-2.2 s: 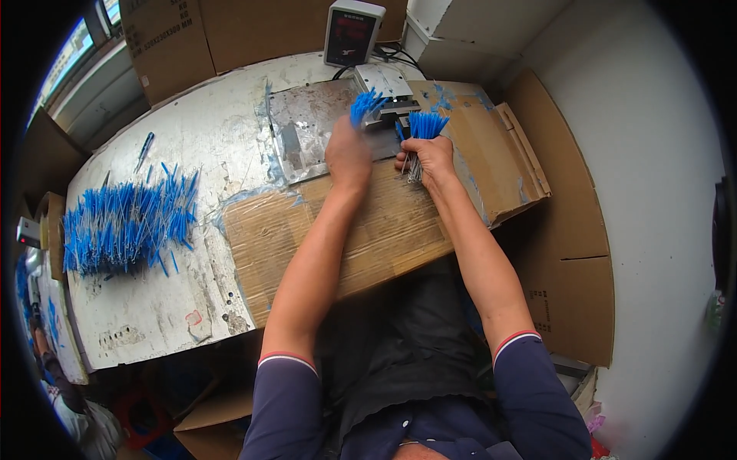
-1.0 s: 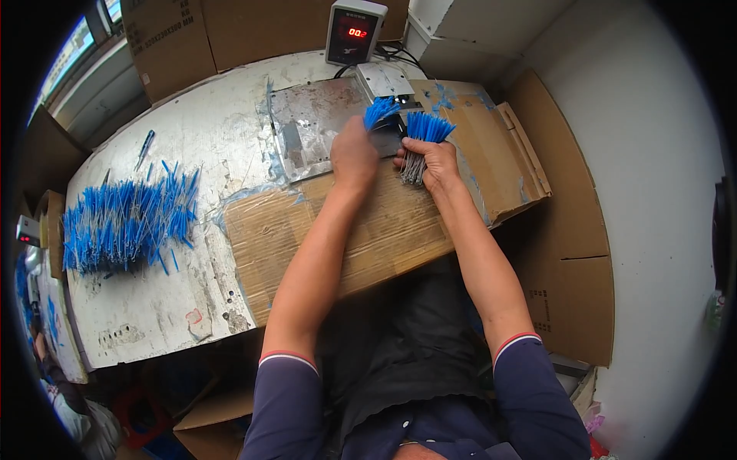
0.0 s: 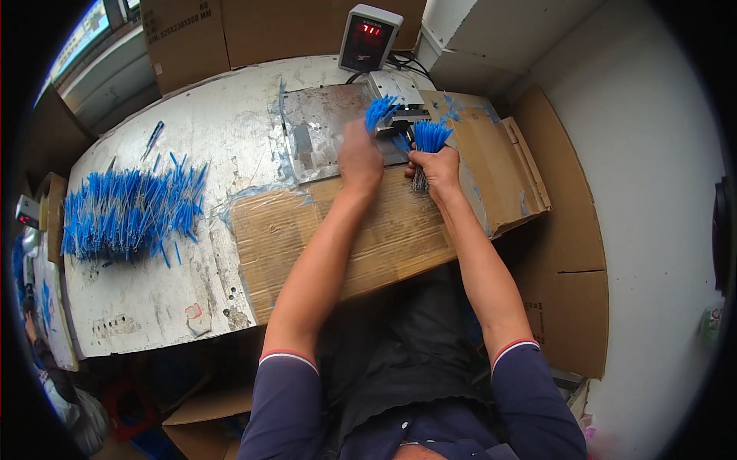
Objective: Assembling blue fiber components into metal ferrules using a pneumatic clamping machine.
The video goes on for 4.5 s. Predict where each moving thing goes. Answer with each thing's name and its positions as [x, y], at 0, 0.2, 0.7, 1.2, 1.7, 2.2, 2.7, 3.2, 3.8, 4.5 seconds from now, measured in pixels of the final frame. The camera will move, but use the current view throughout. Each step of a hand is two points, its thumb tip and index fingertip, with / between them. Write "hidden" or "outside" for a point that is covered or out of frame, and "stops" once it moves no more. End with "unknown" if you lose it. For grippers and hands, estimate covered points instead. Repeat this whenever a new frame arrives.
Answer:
bunch of blue-tipped wire brushes: [377, 114] [377, 113] [376, 114] [373, 114] [390, 121] [382, 118] [375, 114] [389, 122] [396, 130] [378, 115]
left hand: [369, 135]/[367, 122] [371, 134]/[369, 122] [369, 135]/[368, 124] [365, 131]/[365, 120] [374, 140]/[376, 129] [371, 141]/[371, 132] [365, 131]/[364, 125] [375, 137]/[373, 129] [375, 147]/[379, 137] [367, 132]/[366, 127]

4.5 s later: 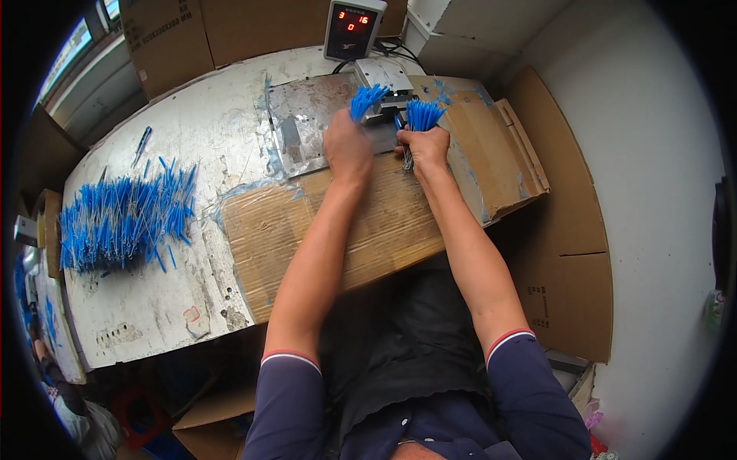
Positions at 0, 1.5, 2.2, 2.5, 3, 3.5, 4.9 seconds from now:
bunch of blue-tipped wire brushes: [364, 103] [353, 104] [375, 112] [380, 115] [374, 104] [341, 99] [376, 109]
bunch of blue-tipped wire brushes: [420, 123] [421, 126] [423, 133] [423, 134] [408, 136] [427, 133] [427, 134]
left hand: [354, 121]/[353, 117] [345, 124]/[341, 118] [364, 129]/[359, 120] [363, 130]/[363, 122] [373, 120]/[371, 115] [350, 112]/[349, 113] [361, 128]/[362, 120]
right hand: [399, 131]/[404, 131] [398, 137]/[402, 136] [404, 134]/[405, 135] [404, 135]/[405, 136] [387, 144]/[390, 138] [403, 138]/[407, 136] [406, 135]/[409, 136]

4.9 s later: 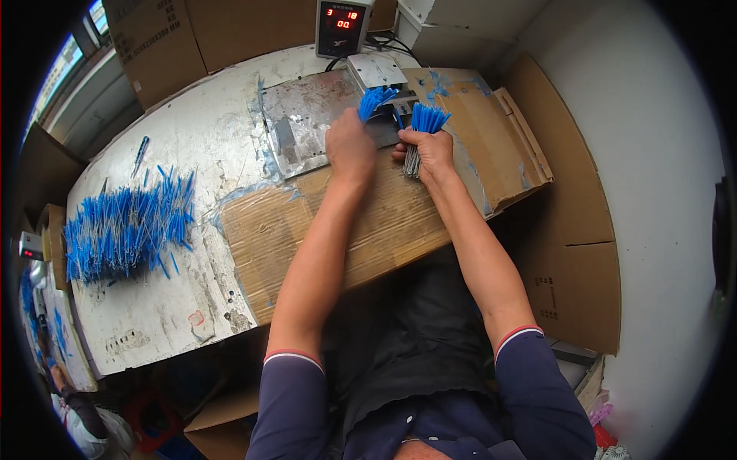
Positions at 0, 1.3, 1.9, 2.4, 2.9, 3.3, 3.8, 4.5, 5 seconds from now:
bunch of blue-tipped wire brushes: [372, 103] [376, 108] [377, 111] [357, 98] [359, 98] [369, 103] [378, 109] [358, 98] [372, 107]
left hand: [357, 124]/[358, 116] [364, 124]/[358, 117] [361, 128]/[362, 125] [348, 122]/[345, 119] [352, 115]/[345, 115] [358, 120]/[352, 119] [360, 125]/[360, 120] [352, 113]/[344, 109] [357, 124]/[354, 118]

